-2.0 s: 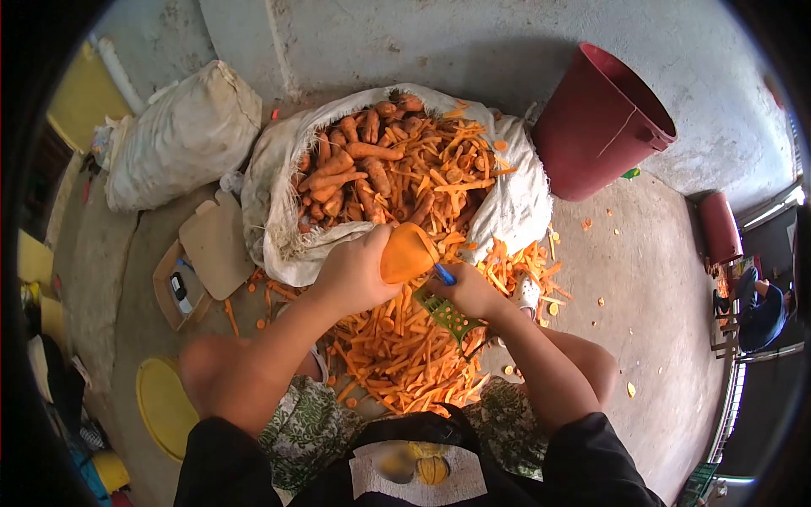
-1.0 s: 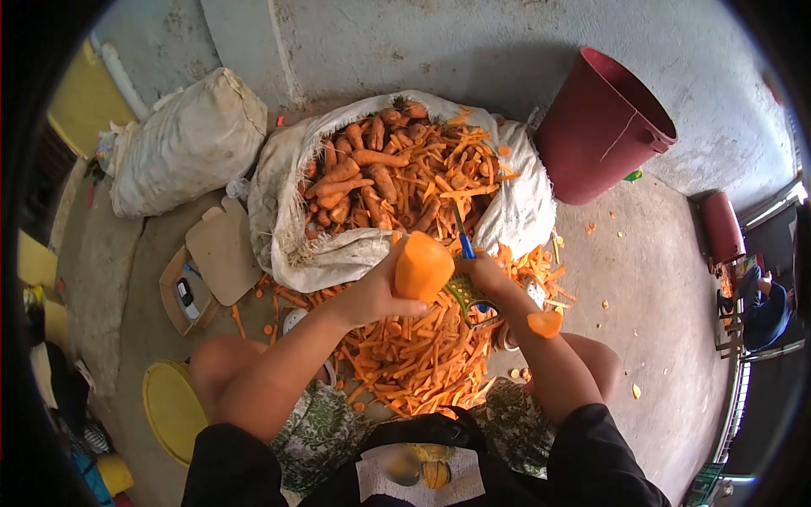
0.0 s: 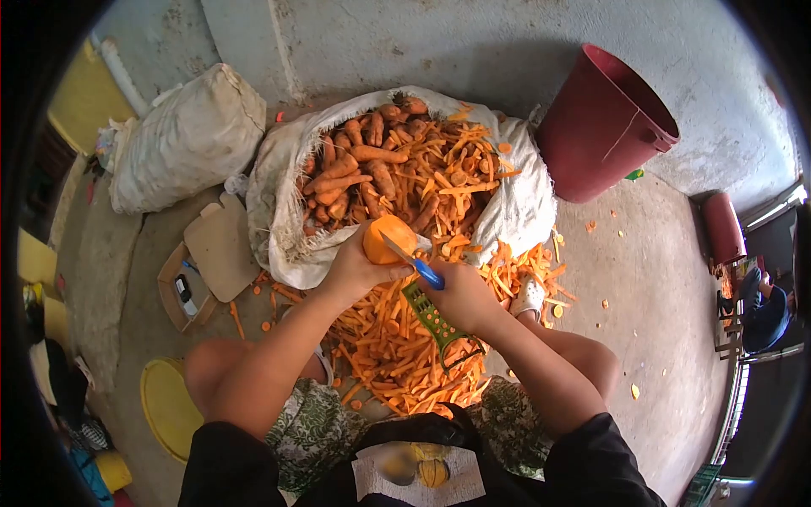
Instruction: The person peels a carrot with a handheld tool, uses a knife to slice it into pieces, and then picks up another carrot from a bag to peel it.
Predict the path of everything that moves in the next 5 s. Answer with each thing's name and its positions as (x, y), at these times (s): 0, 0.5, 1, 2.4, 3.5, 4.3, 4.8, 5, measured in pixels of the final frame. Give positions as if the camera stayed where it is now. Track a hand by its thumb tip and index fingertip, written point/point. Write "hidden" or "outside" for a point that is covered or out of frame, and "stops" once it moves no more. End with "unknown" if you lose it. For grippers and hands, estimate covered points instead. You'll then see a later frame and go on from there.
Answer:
blue-handled knife: (417, 264) (468, 241) (435, 263) (442, 265) (720, 111) (532, 223) (525, 234) (522, 240)
green peeler-grater: (437, 321) (469, 287) (454, 315) (431, 330) (680, 97) (533, 266) (530, 267) (527, 268)
thick peeled carrot: (389, 241) (406, 291) (388, 275) (399, 307) hidden hidden hidden hidden
left hand: (410, 269)/(398, 229) (408, 343)/(427, 276) (382, 272)/(406, 260) (403, 338)/(392, 285) (390, 287)/(386, 288) (341, 254)/(335, 254) (417, 225)/(418, 214) (414, 216)/(414, 205)
right hand: (423, 284)/(433, 286) (464, 257)/(473, 269) (440, 281)/(444, 278) (418, 291)/(408, 299) (700, 84)/(680, 61) (532, 237)/(538, 236) (528, 246)/(533, 244) (521, 248)/(529, 244)

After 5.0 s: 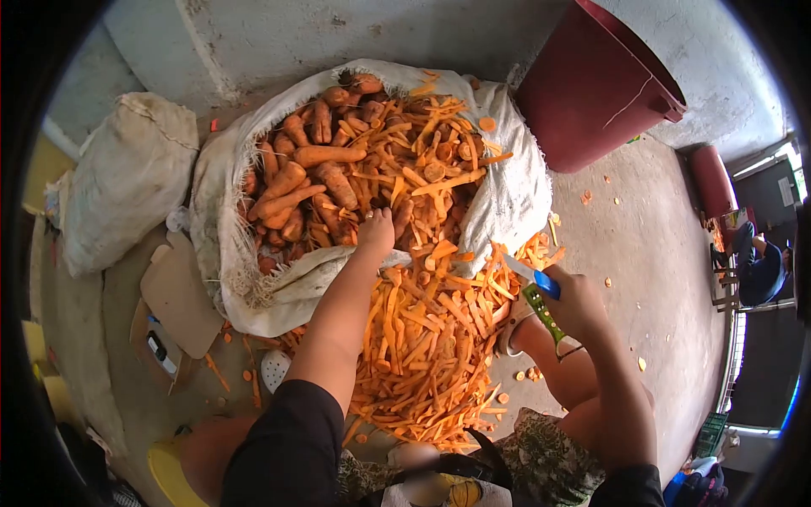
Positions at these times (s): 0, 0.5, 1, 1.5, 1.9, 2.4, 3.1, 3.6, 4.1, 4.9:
blue-handled knife: (537, 278) (535, 287) (576, 246) (607, 328) (558, 305) (523, 402) (551, 320) (527, 400) (561, 376) (529, 395)
green peeler-grater: (546, 317) (545, 320) (545, 304) (497, 406) (486, 347) (439, 448) (466, 365) (442, 442) (460, 421) (441, 442)
short carrot: hidden (380, 225) (438, 284) (466, 448) (441, 451) (427, 450) (433, 456) (428, 449) (419, 450) (427, 455)
left hand: (384, 231)/(383, 216) (386, 231)/(368, 222) (427, 265)/(462, 265) (446, 410)/(485, 418) (413, 427)/(455, 432) (397, 410)/(435, 410) (418, 428)/(452, 430) (404, 413)/(438, 411) (401, 416)/(439, 419) (399, 415)/(440, 409)
right hand: (539, 291)/(547, 281) (540, 301)/(546, 290) (553, 264)/(551, 267) (553, 352)/(533, 369) (531, 307)/(523, 317) (476, 411)/(475, 411) (513, 326)/(498, 329) (482, 410)/(476, 396) (503, 388)/(484, 383) (476, 407)/(470, 397)

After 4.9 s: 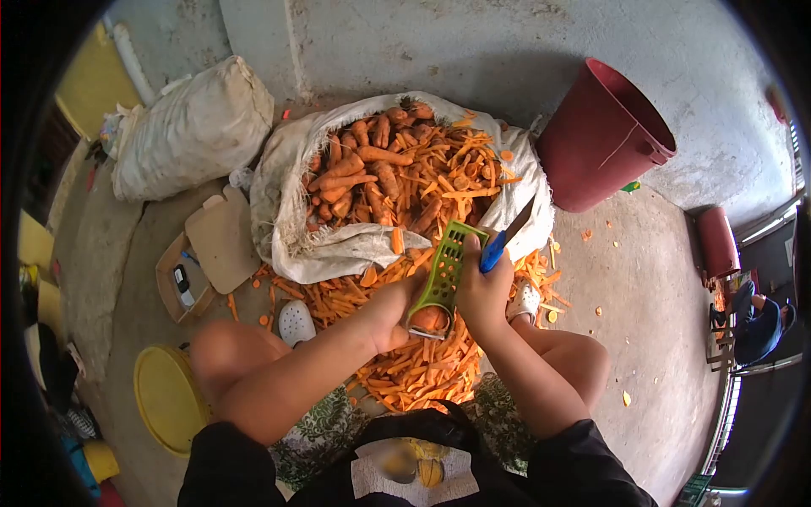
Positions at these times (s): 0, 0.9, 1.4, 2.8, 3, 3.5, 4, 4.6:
blue-handled knife: (501, 240) (513, 225) (485, 244) (513, 227) (560, 215) (531, 221) (502, 228) (431, 275)
green peeler-grater: (446, 274) (467, 246) (443, 275) (460, 252) (506, 229) (483, 233) (477, 267) (451, 322)
short carrot: (430, 316) (436, 321) (430, 321) (429, 312) (426, 306) (435, 313) (411, 284) (407, 268)
left hand: (420, 266)/(446, 277) (435, 280)/(457, 303) (427, 272)/(449, 289) (433, 273)/(450, 293) (426, 270)/(443, 287) (432, 277)/(447, 289) (425, 278)/(421, 268) (416, 288)/(407, 258)
right hand: (470, 235)/(467, 243) (493, 220)/(488, 231) (464, 239)/(467, 249) (489, 224)/(482, 235) (534, 210)/(521, 217) (513, 213)/(502, 222) (485, 227)/(488, 233) (446, 294)/(451, 286)

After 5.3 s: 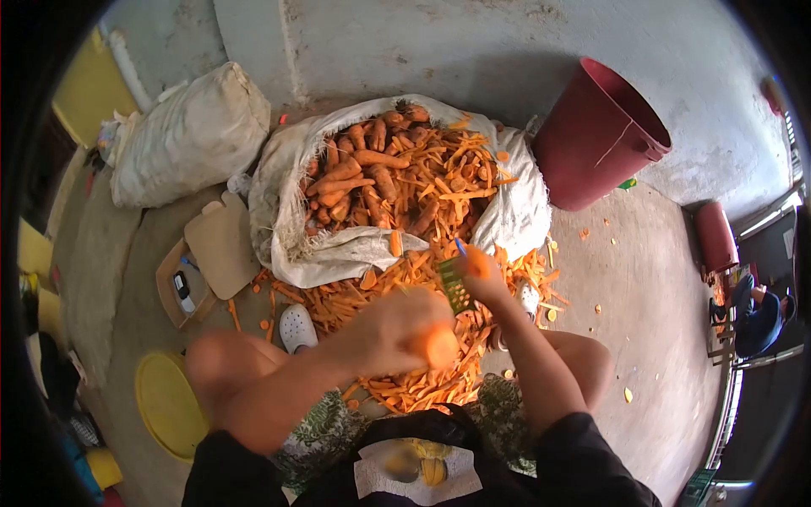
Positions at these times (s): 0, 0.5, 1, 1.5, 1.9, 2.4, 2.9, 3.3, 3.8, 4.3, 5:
blue-handled knife: (460, 247) (431, 251) (429, 262) (422, 281) (456, 251) (464, 236) (444, 306) (706, 134) (547, 239) (518, 244) (516, 251)
green peeler-grater: (456, 288) (432, 342) (444, 317) (440, 330) (445, 289) (444, 302) (451, 344) (674, 126) (533, 276) (526, 274) (525, 278)
short carrot: (435, 346) (430, 310) (410, 281) (402, 267) (433, 333) (399, 290) (547, 148) (614, 81) hidden hidden hidden
left hand: (437, 352)/(449, 326) (436, 324)/(443, 287) (413, 307)/(409, 275) (413, 292)/(406, 259) (420, 336)/(432, 303) (389, 306)/(392, 276) (376, 328)/(382, 292) (381, 326)/(382, 299) (393, 311)/(386, 298) (387, 246)/(383, 242) (374, 262)/(373, 257)
right hand: (455, 271)/(454, 267) (414, 278)/(403, 272) (436, 278)/(443, 265) (433, 297)/(440, 289) (446, 279)/(445, 275) (433, 259)/(422, 265) (433, 323)/(429, 329) (692, 113)/(686, 116) (534, 246)/(539, 246) (524, 254)/(526, 247) (519, 259)/(526, 261)

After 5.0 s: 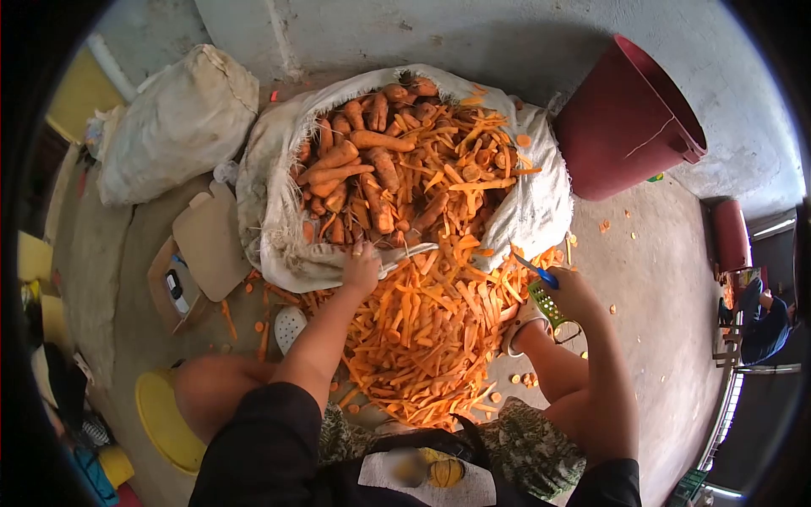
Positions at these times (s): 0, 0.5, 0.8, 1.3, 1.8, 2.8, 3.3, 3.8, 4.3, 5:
blue-handled knife: (540, 273) (530, 274) (527, 274) (530, 273) (541, 260) (525, 290) (644, 262) (647, 281) (584, 286) (565, 281)
green peeler-grater: (547, 307) (542, 308) (539, 308) (543, 309) (533, 301) (472, 362) (571, 297) (583, 322) (517, 345) (500, 339)
large tapered carrot: hidden (362, 259) (367, 259) (358, 261) (363, 143) (435, 371) (529, 317) (541, 337) (485, 362) (470, 364)
left hand: (372, 266)/(371, 259) (387, 286)/(383, 283) (357, 265)/(359, 249) (352, 272)/(342, 269) (341, 151)/(380, 128) (422, 326)/(422, 338) (283, 306)/(279, 302) (439, 349)/(443, 317) (492, 404)/(497, 360) (492, 406)/(489, 364)
right hand: (543, 284)/(549, 285) (534, 285)/(540, 284) (533, 287)/(537, 284) (536, 288)/(540, 284) (538, 277)/(540, 268) (482, 310)/(464, 310) (612, 252)/(582, 245) (616, 274)/(582, 263) (541, 289)/(505, 284) (523, 286)/(498, 284)

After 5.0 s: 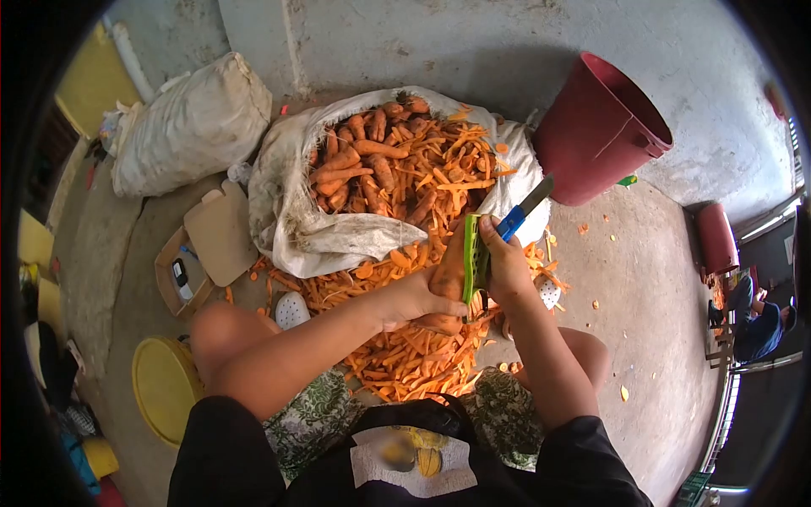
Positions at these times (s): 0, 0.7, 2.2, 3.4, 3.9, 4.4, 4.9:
blue-handled knife: (518, 214) (524, 212) (541, 215) (509, 224) (552, 213) (497, 214) (494, 213)
green peeler-grater: (473, 264) (484, 263) (496, 257) (464, 264) (496, 252) (461, 263) (448, 259)
large tapered carrot: (450, 281) (459, 280) (468, 268) (452, 255) (473, 259) (432, 290) (433, 289)
left hand: (468, 305)/(466, 285) (443, 306)/(464, 285) (439, 280)/(428, 285) (448, 284)/(435, 279) (387, 279)/(384, 277) (432, 250)/(455, 268) (430, 257)/(452, 265)
right hand: (486, 218)/(469, 221) (493, 215)/(468, 221) (508, 212)/(484, 216) (474, 222)/(458, 230) (518, 205)/(493, 204) (470, 221)/(463, 229) (466, 219)/(462, 234)

